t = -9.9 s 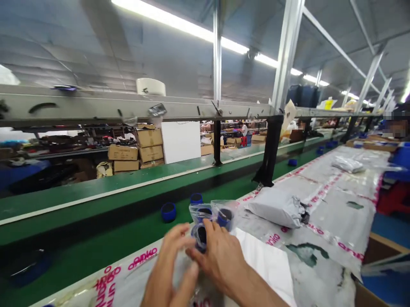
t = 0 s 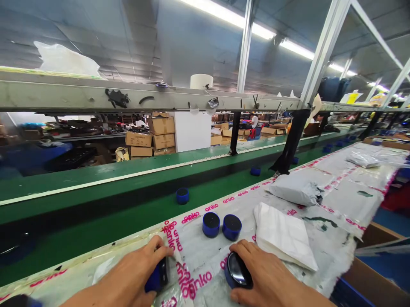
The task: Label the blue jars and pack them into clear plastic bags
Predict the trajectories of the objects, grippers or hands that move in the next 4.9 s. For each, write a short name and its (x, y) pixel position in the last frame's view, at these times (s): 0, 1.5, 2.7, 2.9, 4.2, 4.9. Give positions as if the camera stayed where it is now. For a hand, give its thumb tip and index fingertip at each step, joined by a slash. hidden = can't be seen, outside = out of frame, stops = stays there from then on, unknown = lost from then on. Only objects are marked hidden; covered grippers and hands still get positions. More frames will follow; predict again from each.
blue jar with black lid: (157, 275) (183, 245) (189, 229) (190, 226) stops
blue jar with black lid: (232, 227) (232, 227) (227, 209) (231, 208) (231, 214) (231, 214)
blue jar with black lid: (237, 271) (235, 266) (235, 266) (235, 266) (237, 245) (246, 245)
blue jar with black lid: (183, 195) (183, 195) (183, 195) (183, 195) (157, 216) (171, 249)
left hand: (145, 291)/(172, 260) (185, 266)/(188, 233) (227, 224)/(229, 200) (234, 218)/(225, 210) (157, 225)/(163, 207) (174, 262)/(169, 247)
right hand: (241, 291)/(230, 256) (216, 230)/(203, 214) (231, 194)/(226, 198) (239, 215)/(242, 220) (243, 251)/(227, 238) (258, 259)/(239, 237)

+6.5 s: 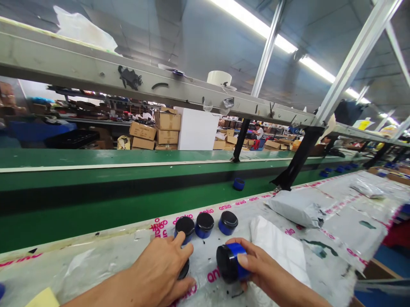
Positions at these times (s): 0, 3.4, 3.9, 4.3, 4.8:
blue jar with black lid: (232, 262) (220, 266) stops
right hand: (239, 256)/(227, 251) (274, 266)/(266, 254) unknown

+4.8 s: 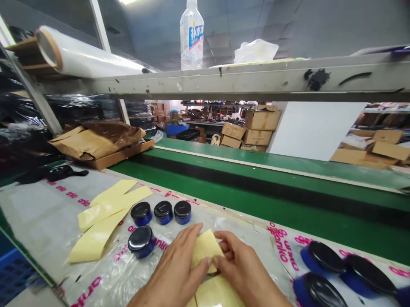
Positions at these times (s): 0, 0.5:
yellow label sheet: (205, 249) (235, 273)
left hand: (203, 259)/(201, 227) (243, 253)/(232, 259)
right hand: (215, 259)/(211, 238) (249, 266)/(242, 249)

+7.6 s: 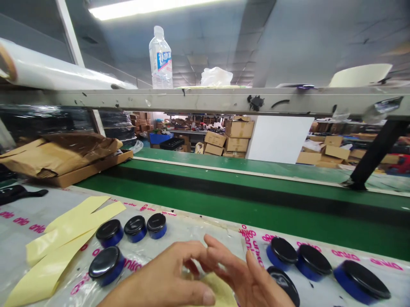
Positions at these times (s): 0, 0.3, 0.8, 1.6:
left hand: outside/(224, 278) outside/(252, 306) outside unknown
right hand: (247, 246)/(207, 244) (248, 251)/(204, 250) (249, 258)/(205, 254) unknown

